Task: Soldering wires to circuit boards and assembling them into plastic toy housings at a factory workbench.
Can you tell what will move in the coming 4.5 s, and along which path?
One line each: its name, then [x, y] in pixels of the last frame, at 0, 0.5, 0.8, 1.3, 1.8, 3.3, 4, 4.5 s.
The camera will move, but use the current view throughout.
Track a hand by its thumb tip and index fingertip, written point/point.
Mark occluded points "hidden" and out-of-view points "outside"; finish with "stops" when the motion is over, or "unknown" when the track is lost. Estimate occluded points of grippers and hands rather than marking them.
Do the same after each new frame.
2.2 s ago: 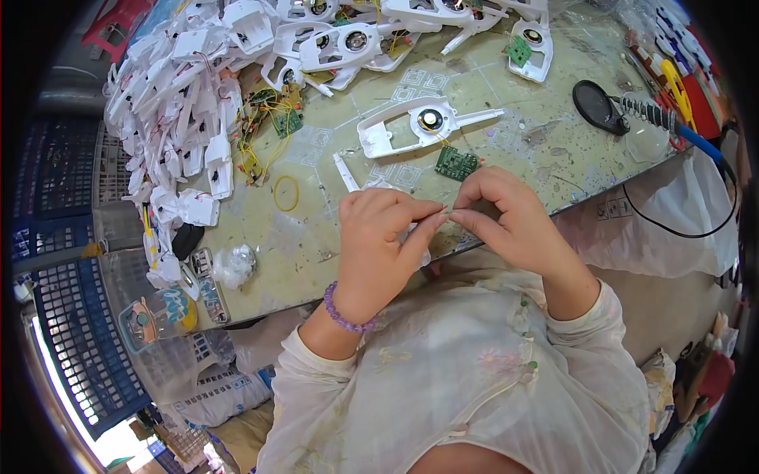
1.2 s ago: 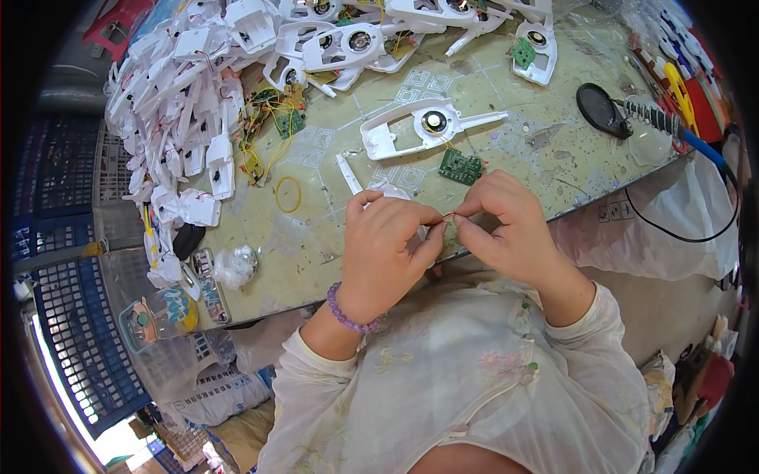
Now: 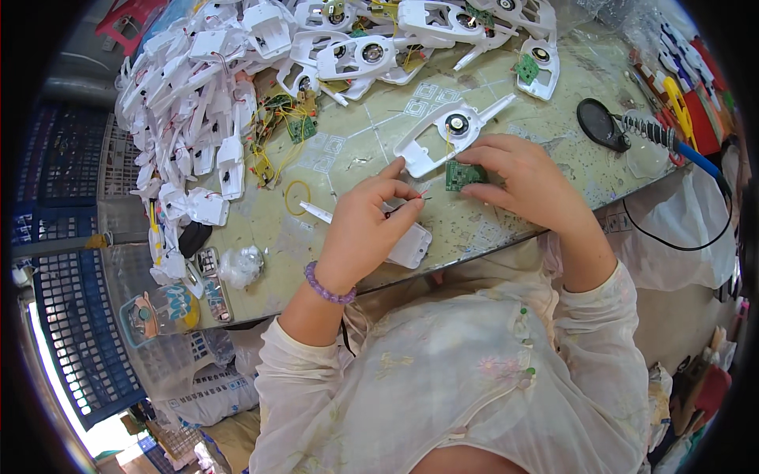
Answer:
white toy housing with speaker: [445, 134] [445, 147] [439, 149] [438, 143] stops
green circuit board: [466, 177] [472, 189] [449, 195] [457, 194] [466, 190] [459, 187] stops
white toy back cover with wires: [397, 241] [388, 206] [363, 216] [418, 248] stops
blue soldering iron: [685, 149] [685, 149] [685, 149] [685, 149] [722, 214] [506, 262] [500, 259] [497, 258]
left hand: [414, 201]/[411, 194] [451, 223]/[449, 218] [422, 213]/[418, 208] [430, 214]/[433, 206] [435, 211]/[434, 202] stops
right hand: [473, 192]/[465, 159] [483, 199]/[469, 171] [459, 209]/[450, 179] [591, 166]/[598, 162] unknown

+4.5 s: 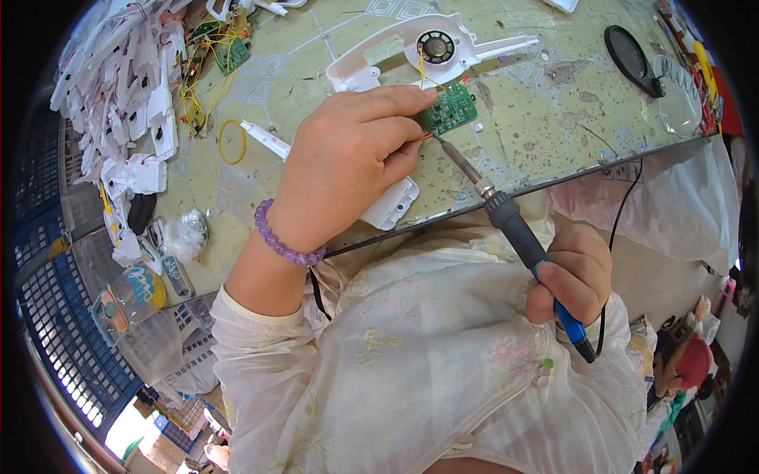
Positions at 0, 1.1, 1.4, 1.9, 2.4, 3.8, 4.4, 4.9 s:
blue soldering iron: [519, 235] [553, 243] [564, 239] [551, 239] [545, 232] [539, 228] [697, 228] hidden
right hand: [527, 282]/[541, 270] [545, 289]/[567, 278] [555, 285]/[579, 271] [547, 285]/[572, 272] [543, 282]/[568, 265] [542, 270]/[561, 253] unknown

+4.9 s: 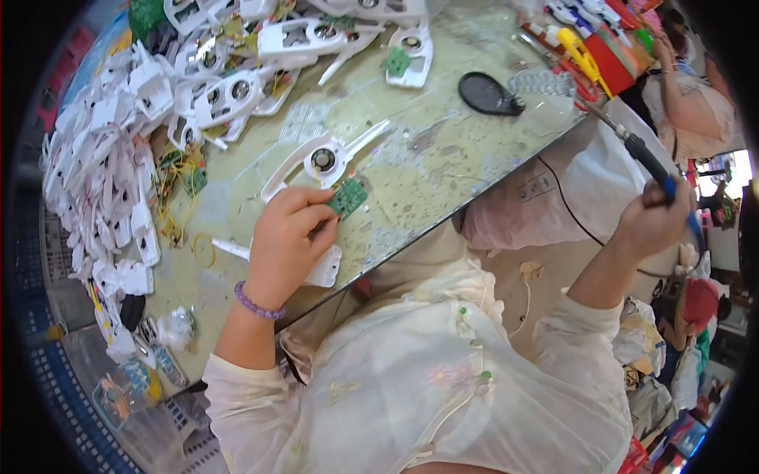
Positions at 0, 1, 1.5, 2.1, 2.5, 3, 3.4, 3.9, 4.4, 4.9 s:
white toy housing with speaker: [314, 162] [335, 161] [273, 153] [254, 212] [248, 200] [266, 199] [276, 188] [300, 285] hidden hidden
green circuit board: [347, 198] [358, 192] [317, 232] [278, 241] [258, 246] [260, 217] hidden hidden hidden hidden
white toy back cover with wires: [320, 265] [320, 265] [275, 258] [281, 254] [281, 254] [283, 242] [283, 226] [298, 299] hidden hidden
blue soldering iron: [648, 160] [576, 75] stops
left hand: [329, 223]/[326, 216] [324, 147]/[327, 131] [258, 150]/[265, 136] [228, 212]/[230, 188] [253, 272]/[240, 242] [266, 240]/[249, 212] [277, 221]/[239, 189] [280, 290]/[243, 231] [294, 381]/[276, 369] [301, 330]/[288, 321]
right hand: [667, 178]/[667, 176] [409, 197]/[415, 177] [303, 244]/[294, 227] [276, 237]/[235, 170] [269, 230]/[238, 168] [273, 232]/[269, 177] [284, 221]/[265, 180] [312, 297]/[259, 260] [358, 332]/[309, 299] [359, 298]/[330, 287]

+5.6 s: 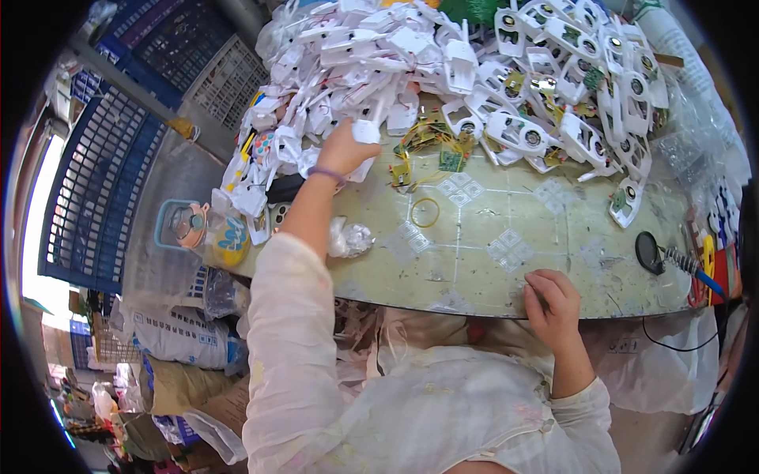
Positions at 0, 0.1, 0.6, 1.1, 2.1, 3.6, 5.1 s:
white toy back cover with wires: [368, 128] [378, 158] [492, 269] [490, 278] [490, 278] [516, 287] [514, 302]
white toy housing with speaker: hidden hidden hidden hidden [631, 86] [543, 225] [543, 225]
left hand: [380, 152]/[354, 125] [383, 160]/[368, 128] [421, 219]/[368, 180] [601, 127]/[607, 108] [649, 81]/[597, 26] [504, 304]/[508, 267] [534, 270]/[532, 263]
right hand: [529, 288]/[531, 277] [524, 286]/[527, 275] [504, 291]/[514, 253] [520, 301]/[536, 270] [539, 292]/[547, 275] [561, 256]/[565, 236] [504, 314]/[524, 293]

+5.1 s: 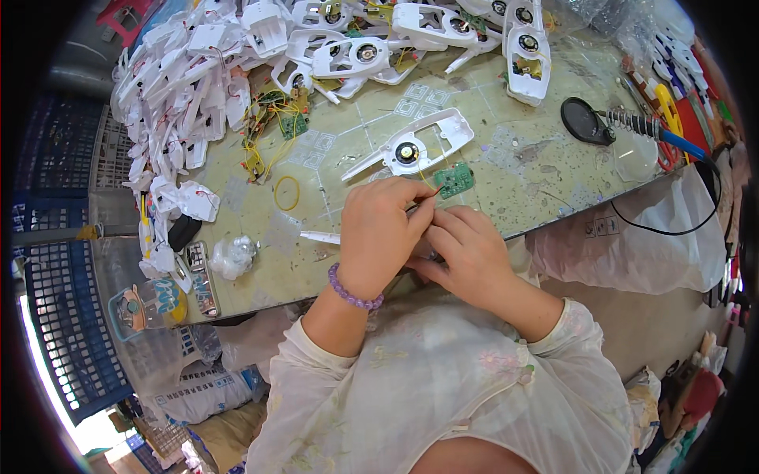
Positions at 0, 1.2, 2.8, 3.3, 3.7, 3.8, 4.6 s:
blue soldering iron: [666, 136] [666, 136] [645, 225] [544, 215] [536, 213] stops
white toy back cover with wires: [415, 249] [422, 232] stops
right hand: [416, 262]/[426, 232] [457, 210]/[460, 191] [681, 254]/[675, 240] [587, 248]/[570, 229] stops

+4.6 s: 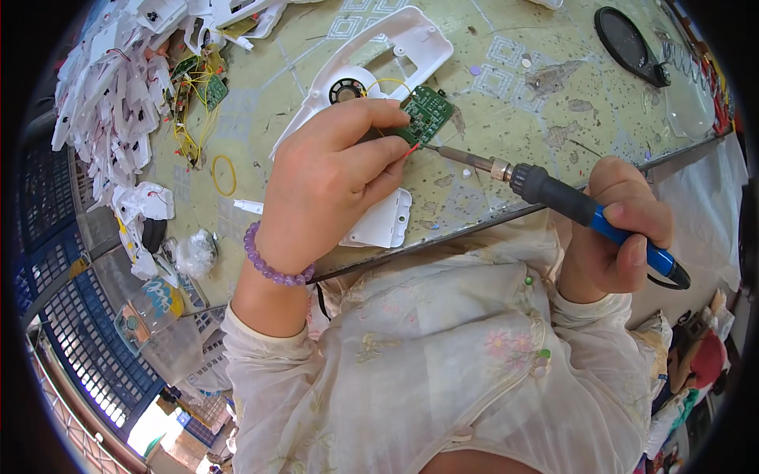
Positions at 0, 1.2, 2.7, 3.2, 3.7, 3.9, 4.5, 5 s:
blue soldering iron: [563, 199] [580, 232] hidden hidden [573, 234] [575, 237] [611, 233] [611, 240]
green circuit board: [423, 115] [447, 120] stops
left hand: [394, 157]/[397, 145] [403, 152]/[419, 139] [404, 160]/[424, 145] unknown
right hand: [637, 264]/[614, 212] [637, 275]/[619, 237] unknown

